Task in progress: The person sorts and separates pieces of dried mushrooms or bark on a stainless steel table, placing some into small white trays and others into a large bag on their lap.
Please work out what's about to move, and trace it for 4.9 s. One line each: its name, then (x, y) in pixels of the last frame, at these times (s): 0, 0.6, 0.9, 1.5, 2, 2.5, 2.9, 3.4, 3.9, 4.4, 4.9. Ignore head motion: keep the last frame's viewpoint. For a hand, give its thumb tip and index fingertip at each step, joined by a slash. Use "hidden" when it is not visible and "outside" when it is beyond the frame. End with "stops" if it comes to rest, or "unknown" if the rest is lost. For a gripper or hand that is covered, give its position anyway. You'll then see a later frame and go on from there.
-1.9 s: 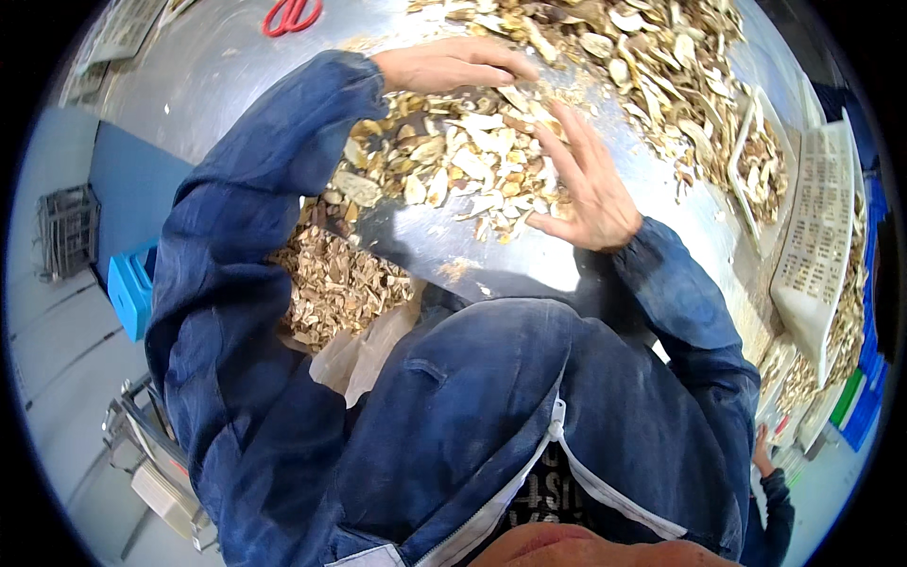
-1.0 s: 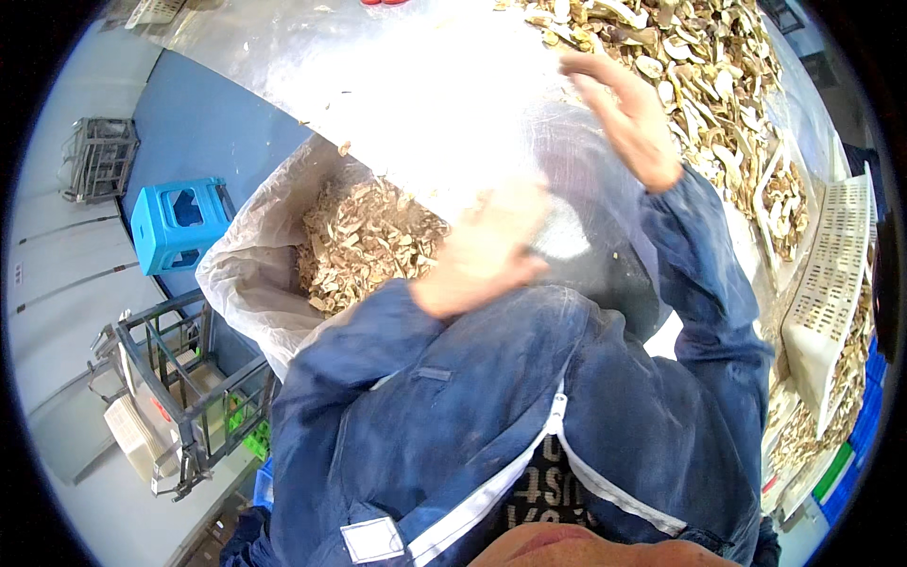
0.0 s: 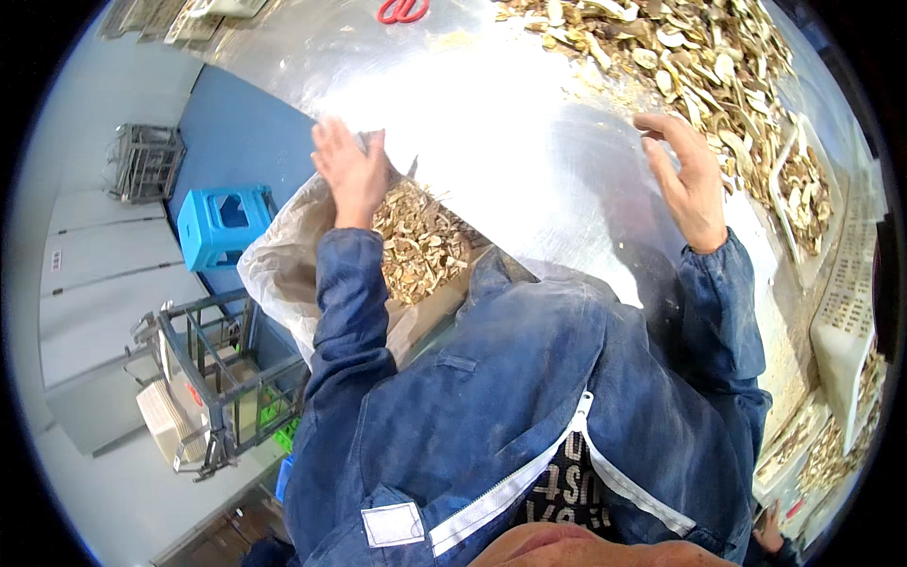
small white plastic tray: (804, 201) (804, 201) (804, 201) (793, 182) (810, 178) hidden hidden hidden hidden (766, 4) (770, 25)
left hand: (382, 128)/(334, 117) (409, 195)/(379, 155) (544, 197)/(548, 142) (565, 198)/(582, 162) (559, 201)/(579, 170) (564, 201)/(580, 166) (565, 203)/(582, 168) (575, 218)/(588, 180) (570, 213)/(581, 176) (561, 215)/(574, 181) (579, 212)/(590, 175)
right hand: (651, 141)/(644, 119) (752, 250)/(768, 229) (787, 257)/(796, 240) (800, 248)/(800, 258) (815, 264)/(812, 264) unknown

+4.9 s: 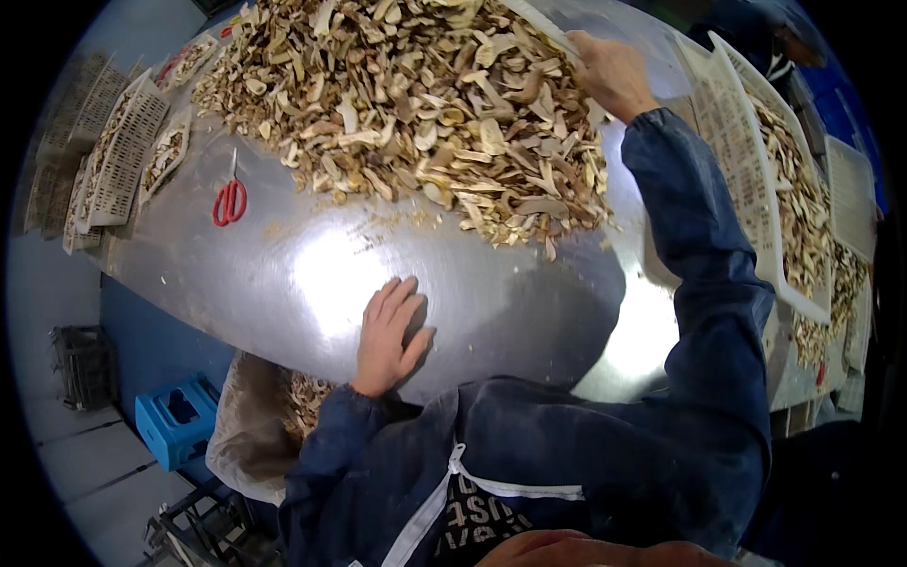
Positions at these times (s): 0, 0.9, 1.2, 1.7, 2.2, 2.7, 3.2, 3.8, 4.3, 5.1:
small white plastic tray: (539, 26) (586, 142) (599, 232) (635, 159) (622, 168) stops
few pale dried mushroom slices: hidden hidden hidden hidden hidden hidden (425, 344) (408, 341) (424, 337) (350, 356)
left hand: (427, 330)/(420, 297) (540, 316)/(568, 289) (476, 279)/(492, 259) (497, 379)/(512, 365) (429, 319)/(428, 302) (444, 291)/(438, 284) (401, 330)/(430, 324) (365, 323)/(422, 303) (425, 336)/(443, 318) (368, 349)/(368, 339)
right hand: (583, 56)/(572, 35) (639, 200)/(631, 166) (673, 287)/(658, 229) (682, 194)/(678, 190) (648, 257)/(645, 238) (622, 245)/(619, 237) (466, 345)/(455, 339) (465, 290)/(476, 285) (451, 328)/(447, 308) (412, 317)/(410, 310)

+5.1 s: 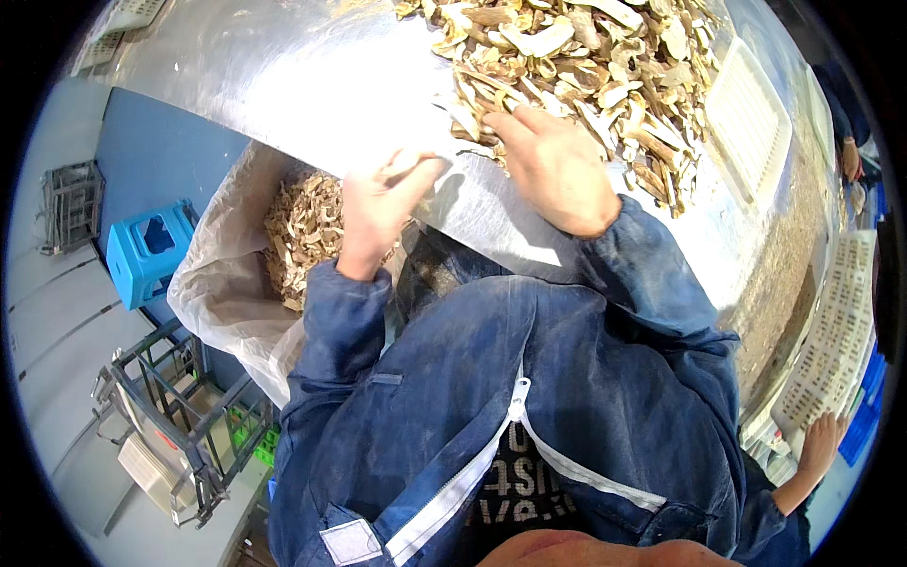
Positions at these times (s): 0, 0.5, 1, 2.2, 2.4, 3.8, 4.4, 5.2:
handful of dried mushroom slices: hidden hidden (391, 128) (382, 206) (403, 200) (410, 168) (414, 184) (437, 181)
left hand: (431, 167)/(433, 156) (381, 161)/(378, 155) (406, 128)/(396, 111) (361, 171)/(384, 175) (404, 163)/(419, 159) (384, 130)/(417, 120) (410, 169)/(420, 136) (458, 136)/(469, 125)
right hand: (511, 143)/(511, 135) (514, 146)/(510, 134) (479, 152)/(487, 135) (448, 92)/(438, 81) (455, 136)/(463, 132) (452, 124)/(448, 119) (463, 101)/(466, 82) (493, 122)/(461, 101)

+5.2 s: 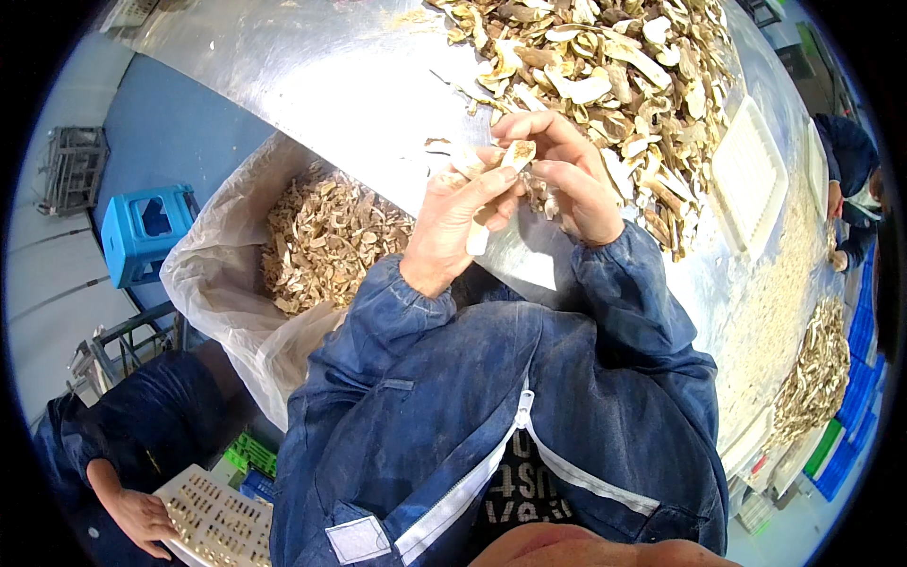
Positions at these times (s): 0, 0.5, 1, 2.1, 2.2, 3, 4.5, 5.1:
handful of dried mushroom slices: (479, 206) (452, 208) (403, 213) (476, 152) (477, 150) hidden hidden hidden
left hand: (505, 167)/(514, 158) (486, 195)/(490, 182) (406, 193)/(420, 176) (489, 109)/(496, 97) (490, 105)/(497, 95) (769, 96)/(759, 91) (385, 169)/(386, 153) (466, 198)/(476, 178)
right hand: (540, 160)/(513, 136) (501, 183)/(499, 179) (467, 122)/(464, 112) (567, 88)/(565, 99) (572, 88)/(569, 98) (807, 208)/(808, 194) (600, 188)/(600, 182) (521, 202)/(511, 195)

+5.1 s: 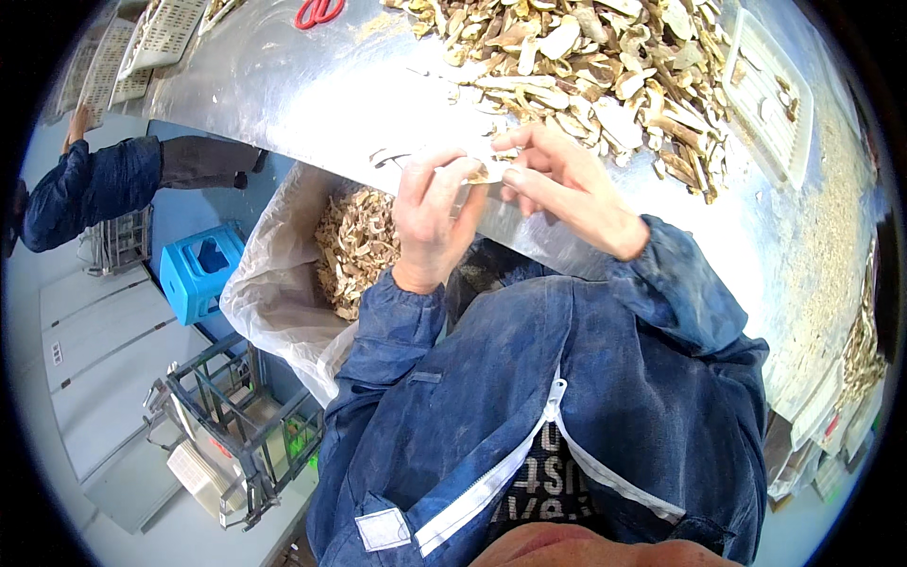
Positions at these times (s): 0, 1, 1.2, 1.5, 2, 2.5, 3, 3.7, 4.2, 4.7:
left hand: (470, 180)/(469, 159) (434, 202)/(435, 191) (372, 205)/(373, 184) (538, 138)/(543, 126) (488, 140)/(490, 131) (542, 171)/(540, 151) (544, 177)/(539, 154) (558, 160)/(546, 165) (500, 176)/(512, 189) (514, 178)/(512, 177)
right hand: (517, 172)/(510, 166) (603, 153)/(585, 140) (779, 125)/(757, 91) (594, 142)/(591, 132) (584, 129)/(585, 115) (632, 126)/(613, 116) (567, 162)/(571, 143) (568, 161)/(569, 159) (579, 139)/(588, 126) (581, 208)/(590, 201)

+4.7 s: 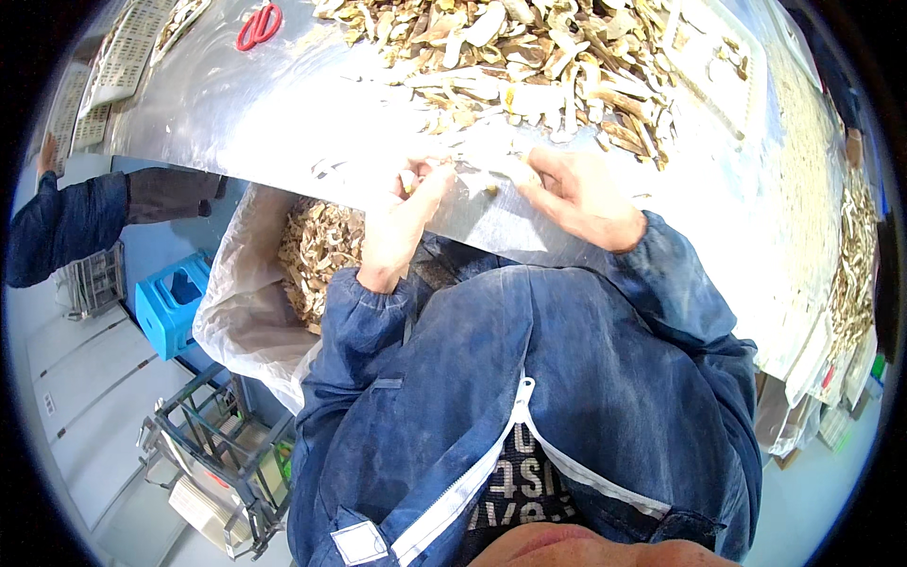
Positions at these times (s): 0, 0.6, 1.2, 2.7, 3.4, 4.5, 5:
curved yellowish mushroom slice: (516, 172) (464, 227) hidden hidden hidden hidden hidden
handful of dried mushroom slices: hidden hidden hidden (371, 137) (342, 169) (358, 165) (377, 161)
left hand: (451, 170)/(449, 170) (463, 232)/(463, 245) (460, 167)/(473, 140) (392, 110)/(403, 109) (347, 132)/(361, 126) (360, 130)/(379, 113) (344, 125)/(382, 114)
right hand: (524, 192)/(534, 184) (481, 232)/(482, 231) (490, 116)/(474, 100) (427, 126)/(430, 142) (491, 130)/(503, 123) (447, 106)/(446, 89) (419, 114)/(435, 114)

